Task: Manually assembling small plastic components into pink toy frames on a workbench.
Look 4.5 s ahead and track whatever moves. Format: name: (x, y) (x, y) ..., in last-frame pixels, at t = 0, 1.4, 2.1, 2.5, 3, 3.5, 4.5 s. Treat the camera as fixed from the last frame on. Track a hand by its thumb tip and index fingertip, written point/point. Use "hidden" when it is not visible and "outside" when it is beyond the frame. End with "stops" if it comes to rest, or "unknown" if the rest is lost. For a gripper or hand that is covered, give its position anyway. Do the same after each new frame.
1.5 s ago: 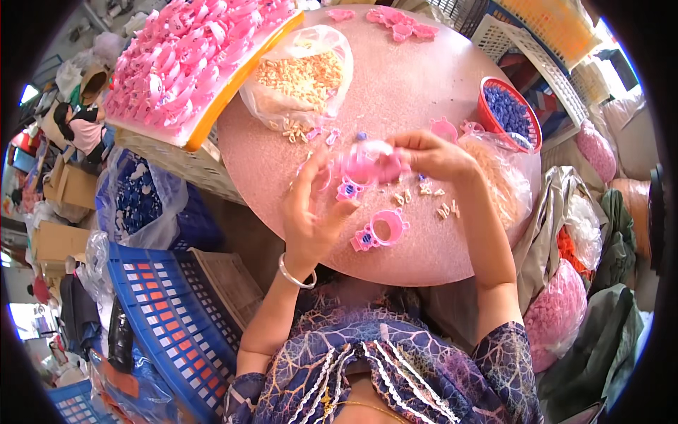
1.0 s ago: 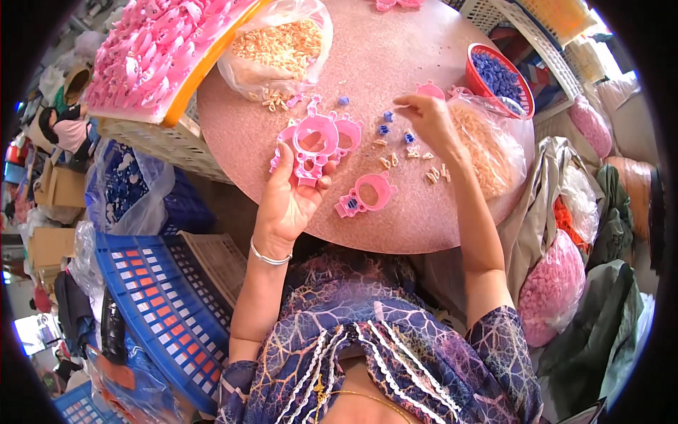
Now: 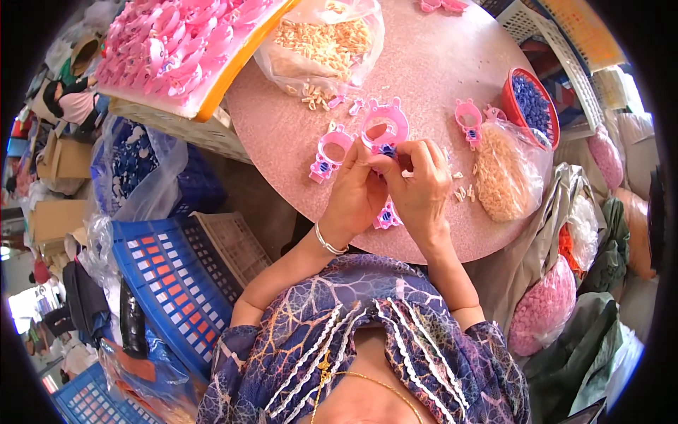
pink toy frame: (385, 129) (316, 119) (301, 131) stops
small blue plastic insert: (388, 152) (316, 140) (302, 141) stops
pink toy frame: hidden hidden (359, 11) (364, 29) (445, 81) (445, 81) hidden
bunch of pink toy frames: (443, 5) (443, 5) (443, 5) (443, 5) outside (411, 22) (427, 76)
left hand: (359, 142)/(382, 126) (299, 127)/(317, 119) (266, 152)/(251, 132) (260, 157)/(251, 140) (260, 159)/(247, 144) (260, 151)/(247, 139) (298, 149)/(274, 130)
right hand: (378, 156)/(399, 150) (386, 137)/(421, 83) (423, 6)/outside (349, 24)/(349, 22) outside (389, 38)/(389, 15) outside

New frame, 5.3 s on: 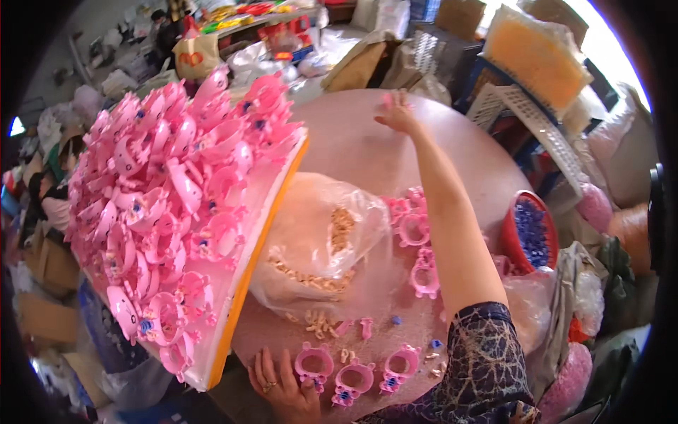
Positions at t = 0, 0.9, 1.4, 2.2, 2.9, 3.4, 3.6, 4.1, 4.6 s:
pink toy frame: (390, 102) (455, 111) (455, 111) (455, 111) (399, 91) (364, 174) (364, 174) (361, 166) (392, 260)
pink toy frame: hidden hidden (429, 202) (431, 174) (413, 95) (445, 135) (440, 178) hidden hidden
left hand: (311, 376)/(281, 352) (293, 365)/(278, 345) (283, 359)/(269, 341) (285, 363)/(273, 344) (312, 376)/(292, 352) (306, 370)/(289, 351) (299, 359)/(282, 338) (281, 350)/(273, 338) (280, 350)/(270, 332)
right hand: (373, 120)/(386, 98) (410, 154)/(407, 143) (433, 190)/(435, 187) (430, 175)/(436, 164) (412, 96)/(411, 92) (445, 120)/(445, 127) (440, 179)/(440, 172) (355, 181)/(359, 180) (403, 263)/(388, 258)

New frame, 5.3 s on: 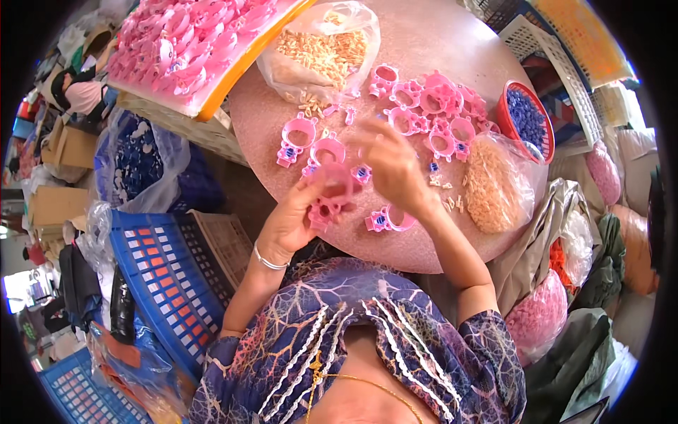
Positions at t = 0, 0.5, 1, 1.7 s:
pink toy frame: (331, 194) (249, 191) (210, 205) (238, 200)
small blue plastic insert: (383, 110) (386, 103) (446, 200) (418, 223)
left hand: (316, 172)/(343, 171) (211, 183)/(250, 161) (170, 206)/(203, 178) (205, 190)/(239, 177)
right hand: (370, 158)/(352, 154) (385, 109)/(386, 103) (448, 214)/(444, 196) (415, 232)/(415, 221)

